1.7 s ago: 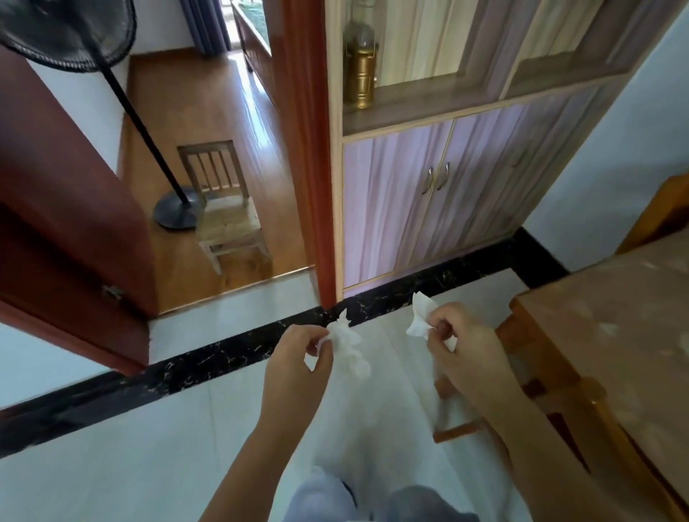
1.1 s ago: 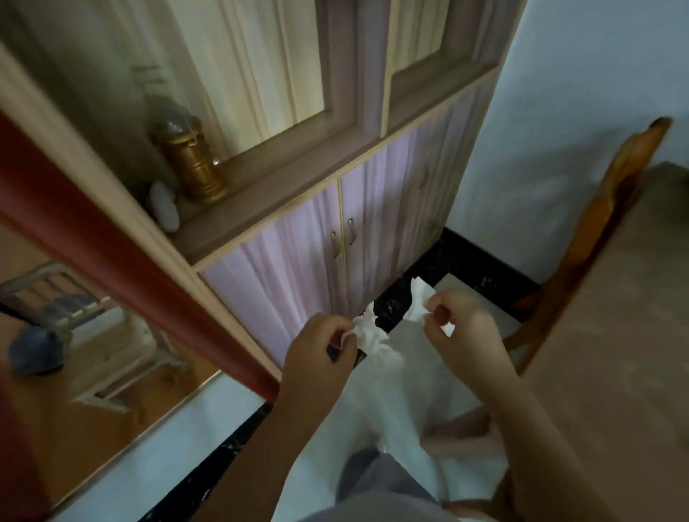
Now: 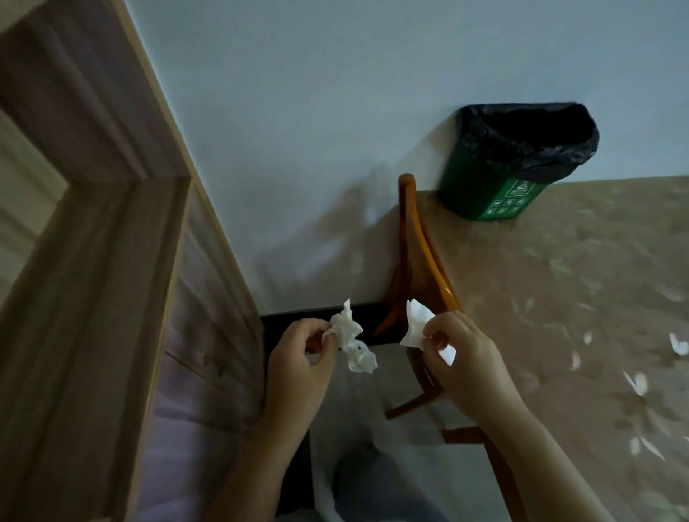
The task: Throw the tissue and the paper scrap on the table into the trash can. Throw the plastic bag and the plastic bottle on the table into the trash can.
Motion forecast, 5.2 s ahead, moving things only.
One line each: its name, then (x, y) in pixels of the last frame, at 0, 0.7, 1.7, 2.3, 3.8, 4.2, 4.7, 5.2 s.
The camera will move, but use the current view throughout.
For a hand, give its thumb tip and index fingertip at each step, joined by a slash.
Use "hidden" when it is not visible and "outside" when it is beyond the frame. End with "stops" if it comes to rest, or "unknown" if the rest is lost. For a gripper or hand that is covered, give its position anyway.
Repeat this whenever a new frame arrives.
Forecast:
crumpled white tissue: (351, 338) (443, 165) (529, 101) hidden hidden hidden hidden hidden
white paper scrap: (420, 326) (519, 143) hidden hidden hidden hidden hidden hidden
left hand: (333, 333)/(338, 331) (429, 164)/(433, 156) (519, 92)/(518, 92) (519, 203)/(533, 196) unknown
right hand: (426, 342)/(423, 340) (519, 157)/(519, 151) (547, 171)/(559, 163) (542, 245)/(563, 241) unknown

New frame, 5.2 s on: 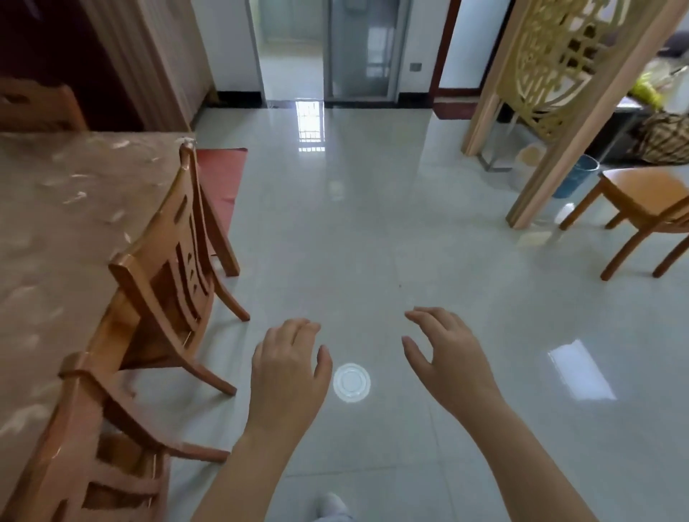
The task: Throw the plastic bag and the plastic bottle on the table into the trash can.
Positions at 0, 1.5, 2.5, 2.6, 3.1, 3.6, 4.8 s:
clear plastic bottle with green label: outside outside outside outside outside outside (2, 204)
left hand: (320, 353)/(316, 331) (171, 101)/(164, 97) (42, 127)/(27, 126) (17, 142)/(1, 142) outside outside (19, 193)/outside
right hand: (409, 339)/(411, 316) (202, 91)/(197, 87) (53, 96)/(37, 96) (34, 106)/(18, 107) outside outside outside

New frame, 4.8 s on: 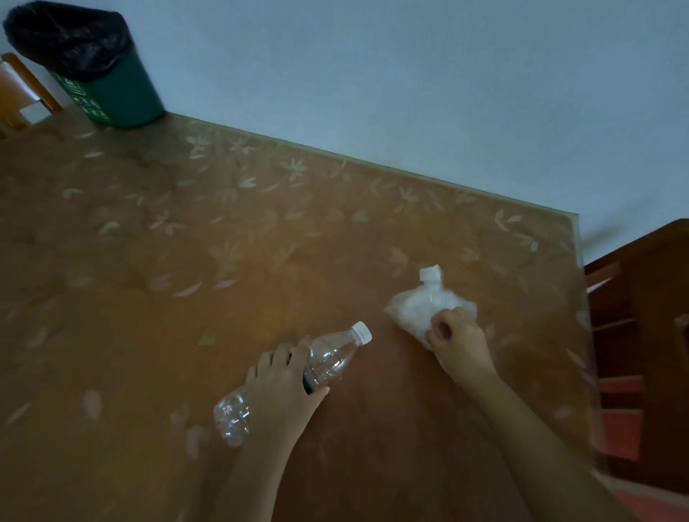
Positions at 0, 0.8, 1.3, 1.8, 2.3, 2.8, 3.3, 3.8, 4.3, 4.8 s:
translucent white plastic bag: (427, 309) outside outside hidden hidden outside outside outside outside outside
clear plastic bottle with green label: (291, 382) outside hidden hidden hidden hidden outside outside outside outside
left hand: (328, 397)/(308, 345) outside unknown
right hand: (432, 332)/(433, 332) outside unknown

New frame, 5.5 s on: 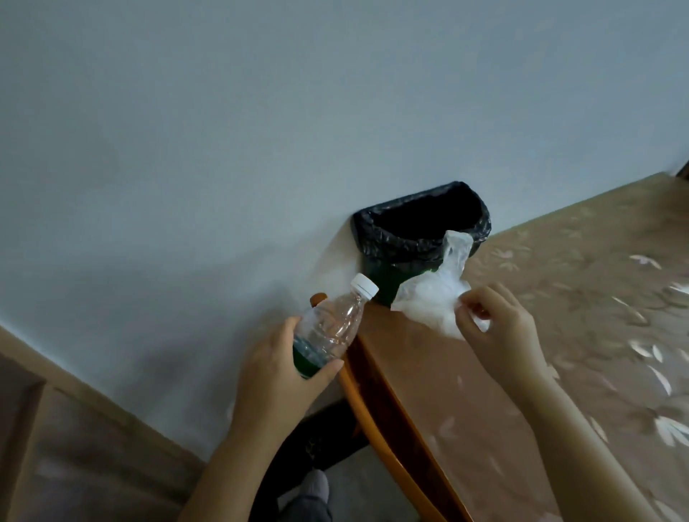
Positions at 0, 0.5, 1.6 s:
translucent white plastic bag: (436, 296) (432, 191) (423, 230)
clear plastic bottle with green label: (307, 349) (307, 243) (415, 199)
left hand: (342, 361)/(307, 315) (331, 253)/(306, 219) (444, 206)/(428, 180)
right hand: (460, 310)/(457, 312) (452, 185)/(450, 183) (518, 282)/(523, 270)

